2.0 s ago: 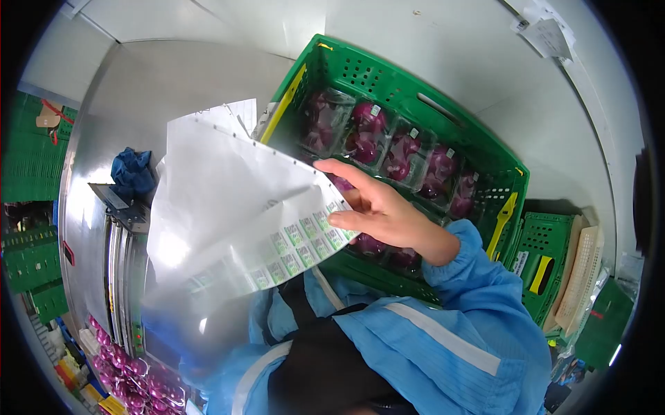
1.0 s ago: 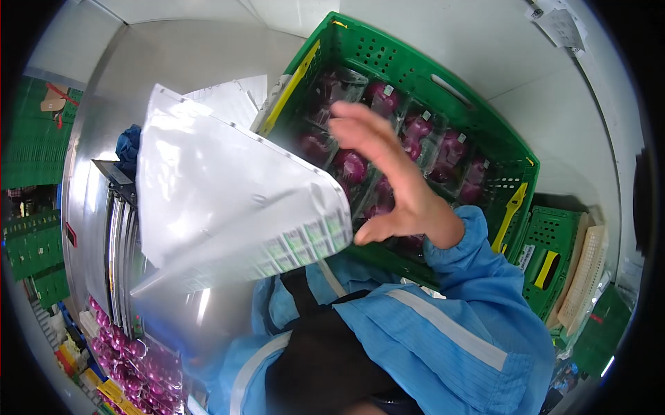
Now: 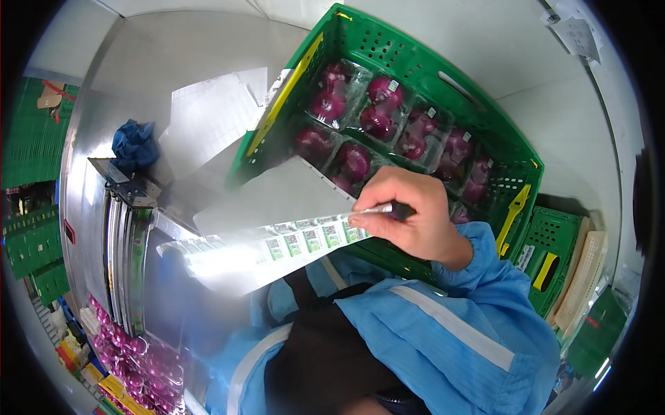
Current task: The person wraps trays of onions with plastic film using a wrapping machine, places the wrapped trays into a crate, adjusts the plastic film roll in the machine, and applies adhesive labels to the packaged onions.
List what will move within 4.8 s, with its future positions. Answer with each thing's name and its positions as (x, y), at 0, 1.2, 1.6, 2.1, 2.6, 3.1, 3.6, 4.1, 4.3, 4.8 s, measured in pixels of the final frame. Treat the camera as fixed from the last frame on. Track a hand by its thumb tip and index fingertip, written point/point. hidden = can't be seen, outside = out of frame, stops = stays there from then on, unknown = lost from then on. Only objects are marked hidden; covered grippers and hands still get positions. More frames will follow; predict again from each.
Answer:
white sheet of adhesive labels: (268, 228) (292, 256) (264, 273) (267, 279) (262, 287) (250, 280) (242, 272) (220, 259) (178, 237) (154, 98)
left hand: (169, 256)/(173, 243) (222, 243)/(211, 233) (181, 259)/(183, 244) (185, 271)/(183, 253) (179, 292)/(178, 278) (166, 290)/(162, 277) (160, 278)/(156, 274) (153, 271)/(147, 262) (123, 266)/(119, 258) (122, 145)/(121, 143)
right hand: (355, 226)/(359, 211) (354, 259)/(372, 245) (472, 211)/(477, 212) (440, 209)/(446, 200) (401, 177)/(407, 149) (326, 144)/(316, 126) (285, 178)/(286, 176) (260, 255)/(263, 250) (340, 54)/(341, 58) (347, 70)/(354, 56)

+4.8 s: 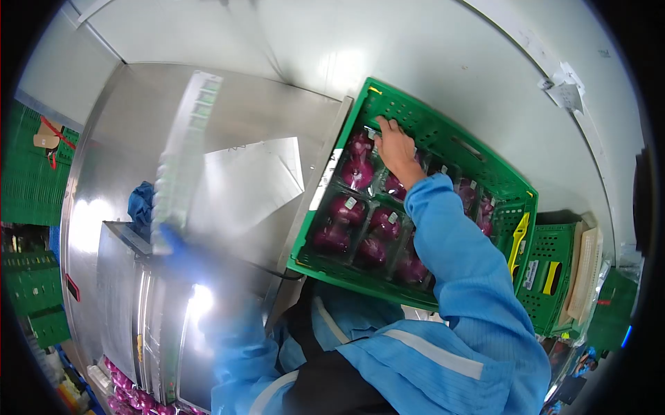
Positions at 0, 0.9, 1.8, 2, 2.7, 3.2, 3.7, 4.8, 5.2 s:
white sheet of adhesive labels: (189, 166) (214, 173) stops
clear tray of two red onions: hidden hidden outside outside (114, 377) (106, 332) (107, 331) (136, 376) (177, 381)
clear plastic wrapping film: hidden (166, 332) (166, 332) (166, 332) (166, 332) (166, 332) (166, 332) (173, 316) (183, 300)
left hand: (171, 222)/(163, 217) (220, 407)/(211, 399) outside outside (126, 399)/(107, 380) (128, 378)/(113, 368) (125, 362)/(114, 351) (133, 389)/(139, 386) (166, 395)/(167, 391)
right hand: (375, 141)/(379, 126) (270, 320)/(276, 319) outside outside (116, 372)/(108, 356) (119, 317)/(118, 300) (111, 306)/(111, 300) (118, 355)/(132, 349) (172, 346)/(178, 339)

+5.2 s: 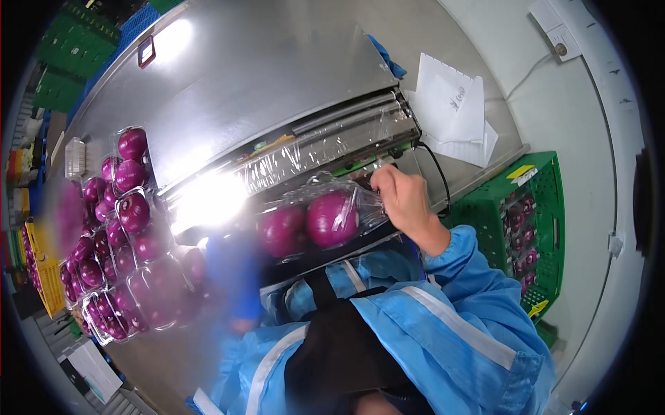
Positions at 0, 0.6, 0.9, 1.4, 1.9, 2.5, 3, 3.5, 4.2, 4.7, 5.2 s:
clear tray of two red onions: (309, 224) (341, 280) (350, 317) (403, 320) (548, 208) (520, 198) hidden hidden (528, 189) stops
clear tray of two red onions: (140, 228) (140, 228) (140, 228) (140, 228) (140, 228) (140, 228) (140, 228) (143, 225) (258, 91) stops
clear plastic wrapping film: (301, 158) (301, 158) (301, 158) (301, 158) (301, 158) (301, 158) (301, 158) (301, 158) (301, 158) (295, 159) (272, 98)
left hand: (231, 233)/(232, 228) (295, 279)/(294, 280) (314, 288)/(315, 271) (437, 273)/(454, 278) (461, 235)/(460, 227) (275, 253)/(282, 234) (137, 270)/(129, 265) (143, 253)/(140, 247) (206, 86)/(213, 79) (205, 195)/(226, 169) (183, 76)/(175, 74)
right hand: (369, 180)/(377, 180) (376, 251)/(377, 249) (349, 282)/(347, 285) (446, 303)/(431, 256) (562, 216)/(547, 206) (541, 185)/(544, 184) (144, 168)/(142, 156) (135, 194)/(134, 195) (311, 84)/(317, 80) (389, 121)/(361, 116) (284, 29)/(297, 31)

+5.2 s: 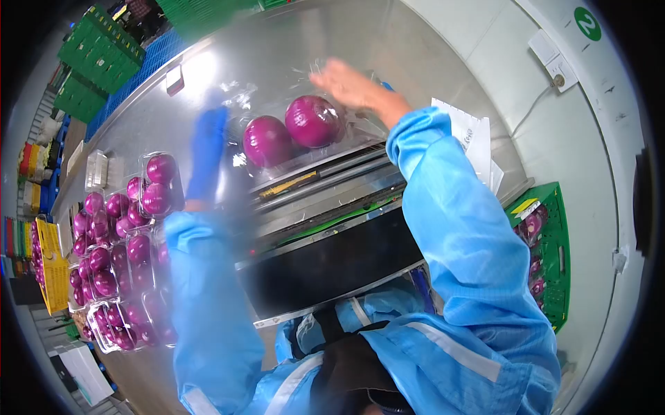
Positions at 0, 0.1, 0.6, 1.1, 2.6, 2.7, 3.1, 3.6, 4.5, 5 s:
clear tray of two red onions: (532, 223) (532, 223) (532, 223) (532, 223) (532, 223) (532, 223) (532, 223) (540, 219) (546, 217) (559, 214)
clear tray of two red onions: (291, 132) (291, 138) (328, 257) (342, 304) (462, 309) (510, 284) (540, 262) (542, 257) (535, 250) (566, 239)
clear plastic wrapping film: (296, 140) (302, 161) (323, 210) (328, 191) stops
left hand: (221, 115)/(212, 111) (239, 134)/(233, 131) (279, 262)/(266, 261) (253, 302)/(261, 315) (451, 328)/(464, 311) (476, 290)/(485, 299) (492, 285)/(494, 266) (533, 244)/(547, 235) (535, 250)/(542, 231) (211, 194)/(187, 178)
right hand: (313, 81)/(324, 81) (323, 95)/(333, 105) (379, 226)/(384, 217) (419, 246)/(427, 259) (485, 286)/(468, 276) (540, 266)/(520, 253) (561, 260)/(545, 265) (563, 257)/(547, 262) (553, 248)/(538, 256) (463, 151)/(459, 136)

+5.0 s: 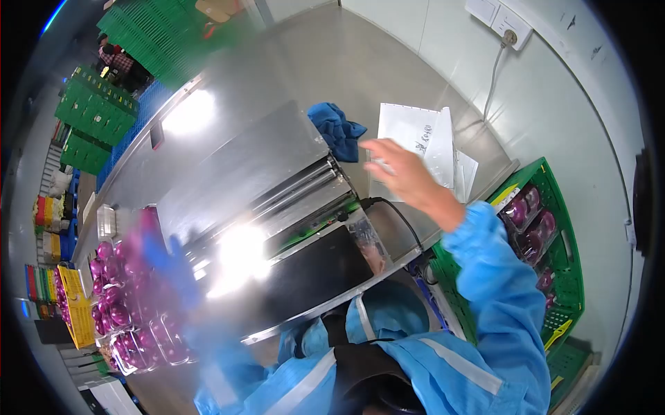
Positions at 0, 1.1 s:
clear plastic wrapping film: (281, 216) (263, 227)
left hand: (172, 240)/(152, 230) (165, 269)/(169, 262)
right hand: (371, 163)/(368, 146) (316, 159)/(332, 149)

